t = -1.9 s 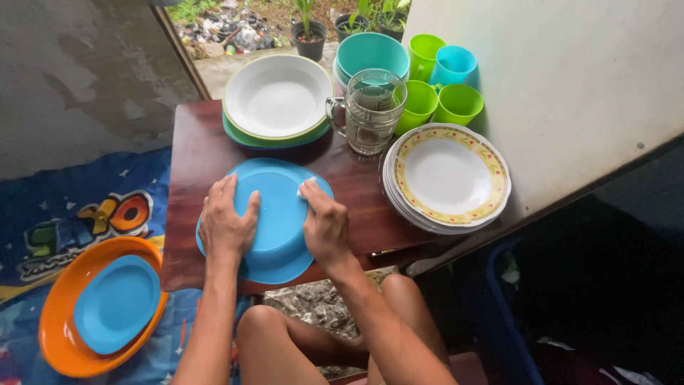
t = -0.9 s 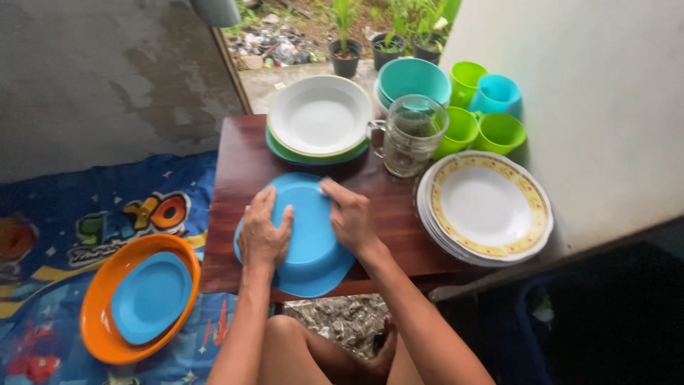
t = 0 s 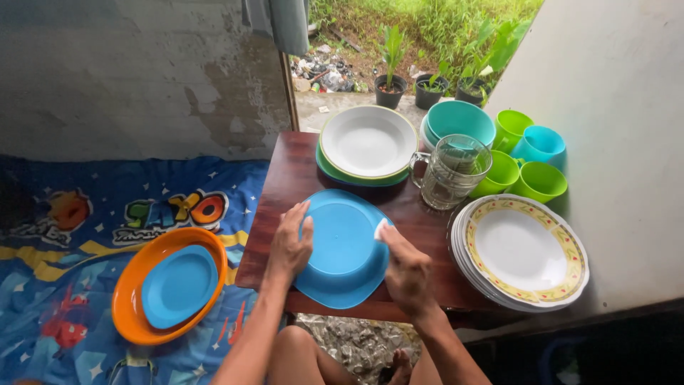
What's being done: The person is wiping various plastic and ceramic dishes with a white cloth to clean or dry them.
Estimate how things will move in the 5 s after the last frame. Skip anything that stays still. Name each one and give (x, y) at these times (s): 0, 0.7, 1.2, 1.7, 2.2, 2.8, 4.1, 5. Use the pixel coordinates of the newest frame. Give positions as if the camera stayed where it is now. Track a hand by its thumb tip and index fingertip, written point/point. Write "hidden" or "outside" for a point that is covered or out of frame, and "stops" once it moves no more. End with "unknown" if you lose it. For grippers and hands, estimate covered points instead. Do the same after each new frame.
blue plastic plate: (339, 246) (339, 245) (340, 244) (357, 242) (349, 238) (362, 236) (352, 244) (354, 240)
small white cloth: (382, 229) (346, 207) (339, 204) (340, 231) hidden hidden (343, 214) (319, 215)
left hand: (309, 218)/(306, 201) (294, 230)/(294, 211) (295, 228)/(295, 209) (310, 205)/(305, 189) (313, 225)/(309, 198) (311, 230)/(311, 204) (332, 232)/(330, 219) (302, 219)/(309, 205)
right hand: (393, 246)/(387, 225) (366, 235)/(343, 215) (359, 240)/(333, 216) (357, 252)/(337, 234) (343, 258)/(346, 217) (317, 262)/(322, 220) (357, 210)/(356, 191) (328, 225)/(321, 222)

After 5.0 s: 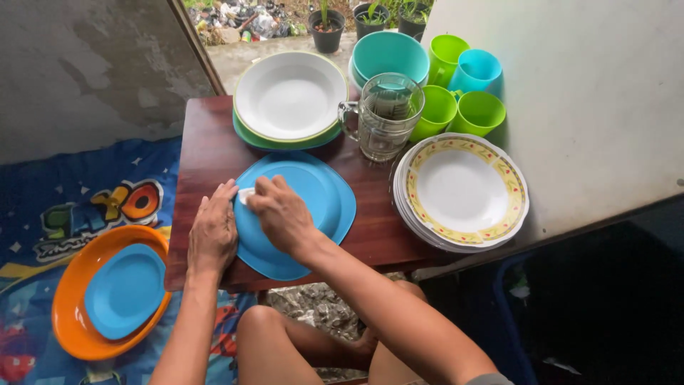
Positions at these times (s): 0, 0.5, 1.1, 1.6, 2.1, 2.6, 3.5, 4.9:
small white cloth: (246, 196) (289, 176) (261, 212) (315, 211) (303, 224) (308, 220) (313, 222) hidden
right hand: (258, 204)/(250, 203) (295, 188)/(286, 184) (278, 225)/(265, 225) (321, 221)/(314, 215) (311, 233)/(301, 224) (311, 235)/(305, 226) (309, 234)/(314, 227) (266, 168)/(267, 171)

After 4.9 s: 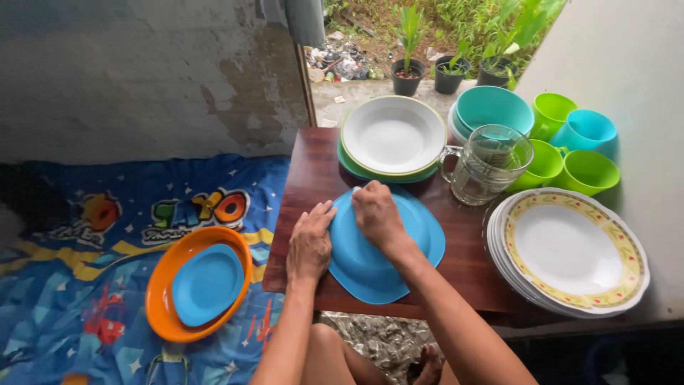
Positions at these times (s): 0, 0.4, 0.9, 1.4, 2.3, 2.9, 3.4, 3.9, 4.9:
small white cloth: hidden hidden (414, 242) (348, 257) (408, 204) (372, 261) (338, 249) (364, 191) (408, 199)
right hand: (357, 197)/(357, 200) (341, 210)/(340, 212) (417, 250)/(416, 252) (362, 268)/(346, 260) (411, 214)/(408, 210) (374, 274)/(370, 268) (344, 262)/(339, 261) (367, 192)/(366, 195) (412, 201)/(409, 199)

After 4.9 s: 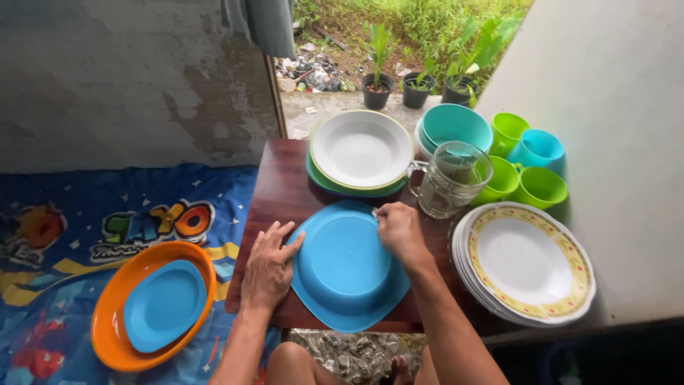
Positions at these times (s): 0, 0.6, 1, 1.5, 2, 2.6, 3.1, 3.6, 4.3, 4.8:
small white cloth: (376, 213) (310, 225) (308, 225) (307, 223) (296, 232) (295, 267) (341, 243) (369, 215) (391, 248) (377, 237)
left hand: (290, 252)/(303, 231) (290, 242)/(287, 214) (297, 234)/(305, 231) (295, 236)/(304, 228) (285, 242)/(294, 239) (298, 283)/(299, 271) (340, 242)/(341, 239) (328, 253)/(312, 225) (317, 247)/(313, 225) (315, 246)/(317, 222)
right hand: (380, 215)/(377, 213) (346, 225)/(328, 214) (342, 240)/(337, 224) (343, 238)/(339, 222) (341, 239)/(337, 221) (343, 238)/(338, 222) (342, 252)/(339, 231) (377, 218)/(373, 209) (401, 256)/(393, 235) (383, 254)/(373, 234)

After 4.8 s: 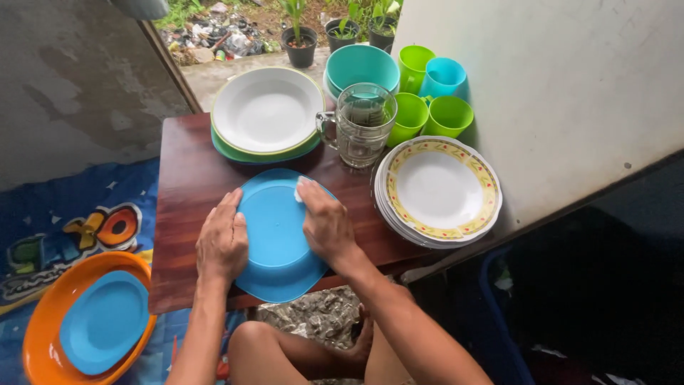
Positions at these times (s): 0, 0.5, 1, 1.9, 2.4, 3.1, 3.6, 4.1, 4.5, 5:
blue plastic plate: (280, 233) (285, 227) (267, 235) (184, 212) (187, 219) (187, 219) (187, 219) (239, 234) (262, 199) (286, 161)
small white cloth: (299, 192) (296, 212) (308, 202) (308, 168) (311, 177) (308, 178) (312, 189) (276, 215) (270, 207) (310, 175)
stack of white and green plates: (267, 112) (267, 112) (267, 112) (267, 112) (278, 120) (281, 120) (206, 145) (200, 206) (195, 176) (278, 122)
left hand: (239, 216)/(239, 191) (231, 203)/(222, 192) (206, 193)/(208, 210) (235, 254)/(231, 243) (221, 121)/(216, 135) (245, 126)/(228, 130) (159, 160)/(130, 161) (153, 239)/(115, 252) (150, 205)/(126, 209) (229, 125)/(211, 119)
right hand: (310, 207)/(296, 190) (317, 233)/(294, 219) (323, 208)/(310, 191) (302, 139)/(307, 156) (304, 151)/(312, 158) (302, 145)/(305, 160) (316, 150)/(296, 175) (260, 180)/(265, 202) (256, 177)/(248, 176) (311, 142)/(309, 137)

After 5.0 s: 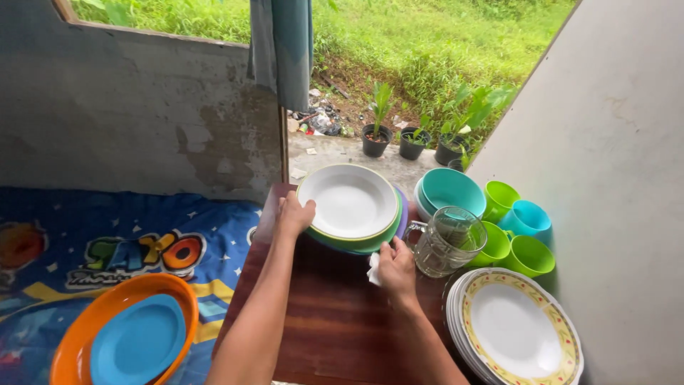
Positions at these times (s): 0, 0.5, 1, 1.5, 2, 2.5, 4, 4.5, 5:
blue plastic plate: (358, 251) (356, 251) (349, 244) (343, 238) (343, 238) (343, 238) hidden hidden hidden
small white cloth: (374, 269) (367, 279) (362, 272) (355, 279) (246, 321) (181, 365) (301, 303) (352, 301) (356, 291)
stack of white and green plates: (348, 204) (354, 209) (352, 205) (341, 202) (419, 216) stops
blue plastic plate: (138, 340) (138, 340) (138, 340) (138, 340) (138, 340) (146, 359) (225, 275) (295, 292) (302, 282)
left hand: (313, 200)/(298, 191) (320, 213)/(301, 207) (326, 217)/(305, 212) (319, 222)/(293, 208) (234, 261)/(212, 250) outside (175, 288)/(165, 265) (256, 271)/(236, 259) (255, 272)/(235, 266)
right hand: (385, 240)/(382, 233) (382, 250)/(399, 234) (382, 249)/(396, 238) (375, 254)/(383, 239) (251, 285)/(250, 272) (184, 333)/(189, 323) (307, 264)/(316, 249) (353, 262)/(351, 252) (363, 256)/(360, 248)

